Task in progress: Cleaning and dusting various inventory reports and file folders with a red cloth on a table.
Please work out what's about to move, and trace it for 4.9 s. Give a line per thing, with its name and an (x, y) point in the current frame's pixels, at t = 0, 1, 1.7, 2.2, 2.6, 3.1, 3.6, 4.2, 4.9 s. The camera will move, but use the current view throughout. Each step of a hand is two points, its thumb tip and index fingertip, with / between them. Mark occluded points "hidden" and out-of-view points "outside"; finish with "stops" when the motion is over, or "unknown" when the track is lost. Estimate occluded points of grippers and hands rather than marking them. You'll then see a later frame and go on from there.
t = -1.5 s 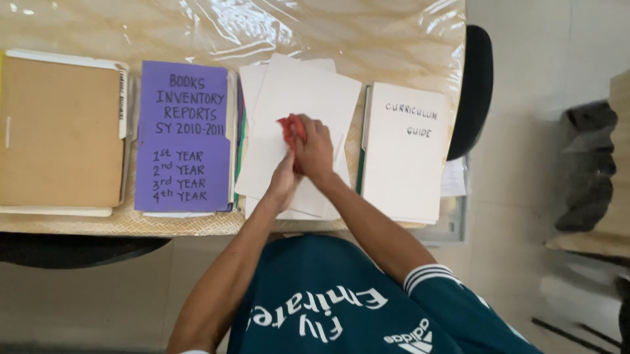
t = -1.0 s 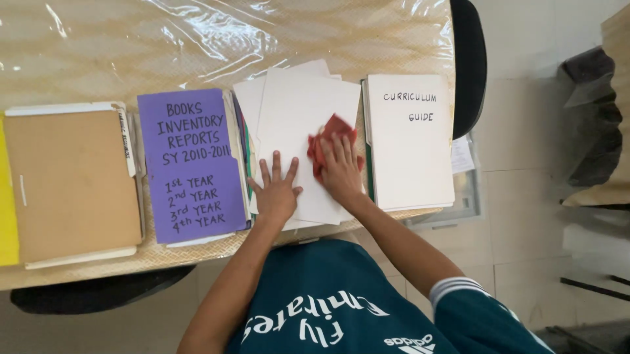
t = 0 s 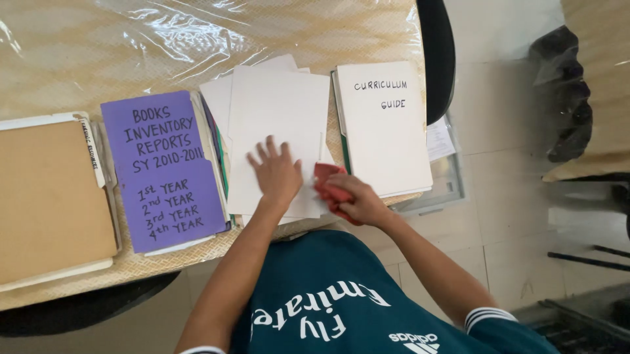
red cloth: (334, 189) (380, 163) (305, 154) (262, 136) (312, 142) (291, 128) (284, 138) (275, 148) (275, 148)
white folder labeled Inventory 2018-2019: (279, 143) (273, 142) (290, 155) (290, 152) (285, 143) (186, 129) (299, 127) (385, 123) (395, 125)
left hand: (298, 164)/(282, 147) (310, 140)/(300, 112) (256, 167)/(239, 147) (254, 168)/(242, 144) (254, 160)/(243, 138) (147, 161)/(127, 130) (251, 146)/(239, 122) (343, 136)/(343, 116) (327, 132)/(321, 114)
right hand: (339, 204)/(328, 181) (379, 164)/(373, 142) (310, 168)/(303, 137) (266, 162)/(253, 136) (310, 163)/(302, 143) (282, 153)/(281, 127) (349, 138)/(349, 124) (413, 136)/(421, 121) (401, 127)/(405, 114)

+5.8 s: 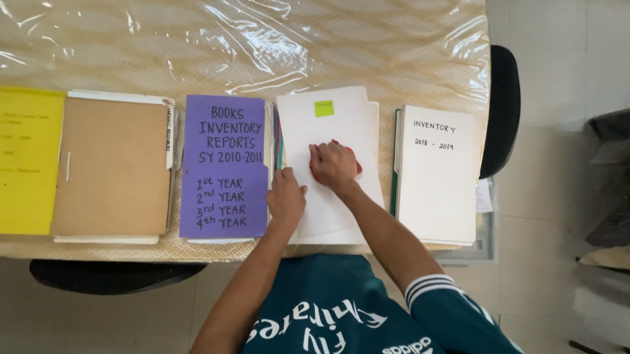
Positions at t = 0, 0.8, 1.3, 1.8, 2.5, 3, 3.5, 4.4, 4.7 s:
red cloth: (337, 162) (323, 166) (353, 126) (348, 144) (316, 117) (340, 202) (332, 152) (334, 181) (345, 152)
white folder with small green sticky note: (328, 162) (327, 160) (325, 161) (330, 162) (322, 156) (337, 167) (341, 162) (337, 162) (331, 158)
left hand: (305, 189)/(290, 173) (299, 193)/(291, 160) (301, 192)/(289, 160) (303, 192)/(294, 159) (306, 191)/(294, 157) (309, 192)/(288, 155) (310, 197)/(284, 163) stops
right hand: (312, 147)/(320, 155) (307, 187)/(302, 166) (334, 129)/(340, 109) (325, 157)/(330, 135) (299, 129)/(295, 112) (325, 217)/(321, 200) (312, 159)/(310, 146) (319, 200)/(312, 192) (327, 156)/(326, 146)

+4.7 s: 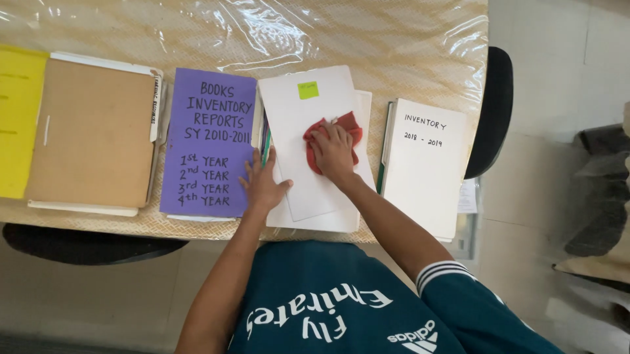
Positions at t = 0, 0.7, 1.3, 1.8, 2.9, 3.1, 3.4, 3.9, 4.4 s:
red cloth: (332, 141) (335, 153) (330, 185) (332, 174) (355, 123) (313, 142) (339, 102) (312, 95) (326, 155)
white folder with small green sticky note: (315, 144) (320, 149) (318, 150) (321, 145) (308, 151) (310, 146) (309, 150) (311, 158) (314, 146)
left hand: (292, 183)/(270, 147) (277, 165)/(273, 153) (282, 166)/(277, 152) (289, 155)/(282, 139) (308, 224)/(310, 199) (308, 224)/(311, 198) (308, 225)/(315, 200) (308, 227)/(314, 202) (305, 215)/(307, 203)
right hand: (313, 144)/(313, 134) (317, 157)/(316, 145) (319, 197)/(311, 191) (324, 168)/(323, 160) (337, 124)/(339, 112) (300, 152)/(300, 137) (318, 109)/(315, 97) (295, 93)/(287, 85) (311, 171)/(307, 154)

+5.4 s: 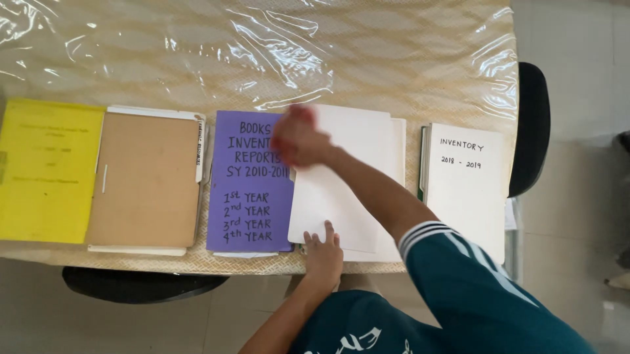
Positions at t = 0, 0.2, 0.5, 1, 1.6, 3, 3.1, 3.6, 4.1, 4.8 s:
red cloth: (293, 134) (321, 117) (326, 186) (357, 185) (399, 183) (398, 202) (396, 201) (376, 214) (370, 214) (361, 213)
white folder with small green sticky note: (340, 179) (339, 183) (341, 176) (345, 177) (355, 175) (350, 180) (351, 177) (344, 179) (399, 177) (481, 190)
left hand: (333, 259)/(331, 238) (332, 260)/(332, 238) (332, 255)/(335, 230) (333, 254)/(336, 234) (329, 252)/(335, 235) (316, 208)/(322, 181) (319, 210)/(307, 176) (310, 211)/(303, 194) (354, 198)/(348, 182) (426, 211)/(426, 197)
right hand: (293, 140)/(285, 122) (306, 133)/(293, 130) (328, 212)/(315, 204) (350, 200)/(344, 186) (387, 190)/(387, 176) (381, 215)/(378, 210) (381, 207)/(380, 197) (360, 214)/(366, 198) (428, 202)/(421, 183) (514, 223)/(517, 210)

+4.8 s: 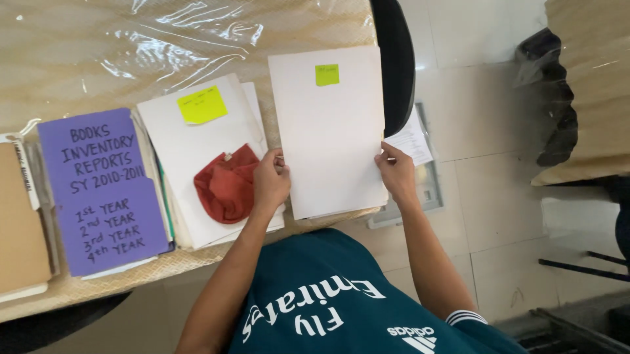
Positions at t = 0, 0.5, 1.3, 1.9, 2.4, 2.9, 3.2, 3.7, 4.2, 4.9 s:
red cloth: (227, 184) (227, 184) (227, 184) (227, 172) (238, 124) (257, 150) (200, 127) (226, 111) (244, 122) (218, 119)
white folder with small green sticky note: (330, 132) (335, 146) (330, 144) stops
white folder with large yellow sticky note: (207, 160) (207, 160) (207, 160) (222, 157) (226, 162) (230, 168) (225, 157) (228, 163) stops
left hand: (287, 166)/(285, 153) (295, 169)/(289, 156) (170, 188)/(150, 181) (195, 185)/(180, 171) (196, 190)/(176, 166) (199, 195)/(180, 172) stops
right hand: (375, 157)/(379, 143) (374, 160)/(377, 148) (249, 192)/(244, 165) (209, 197)/(209, 172) (219, 136)/(222, 107) (246, 174)/(239, 151) (192, 154)/(185, 127) (203, 129)/(203, 101) (225, 139)/(226, 108) (199, 138)/(199, 105)

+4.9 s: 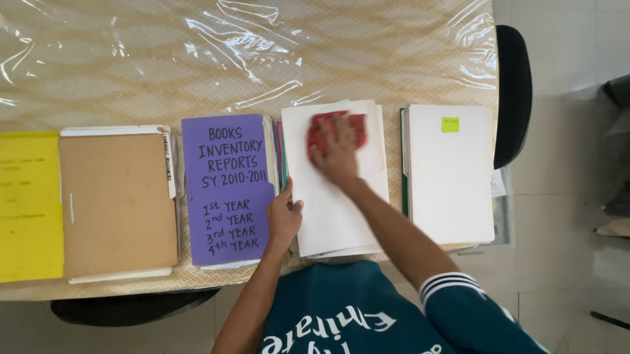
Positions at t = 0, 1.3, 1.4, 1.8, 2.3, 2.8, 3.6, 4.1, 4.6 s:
red cloth: (336, 134) (336, 151) (318, 179) (365, 212) (406, 192) (363, 205) (370, 143) (357, 157) (327, 160)
white folder with large yellow sticky note: (336, 177) (333, 170) (336, 172) (340, 177) (358, 187) (340, 175) stops
left hand: (301, 201)/(288, 176) (301, 197)/(288, 171) (299, 197)/(289, 171) (314, 189)/(302, 165) (376, 226)/(379, 201) (343, 231)/(334, 203) (336, 238)/(330, 217) (332, 259)/(332, 231) (331, 255)/(332, 229)
right hand: (313, 149)/(322, 118) (319, 169)/(326, 139) (306, 202)/(309, 169) (368, 222)/(360, 191) (416, 179)/(397, 173) (352, 229)/(348, 203) (352, 157)/(351, 138) (340, 172)/(338, 161) (313, 185)/(310, 173)

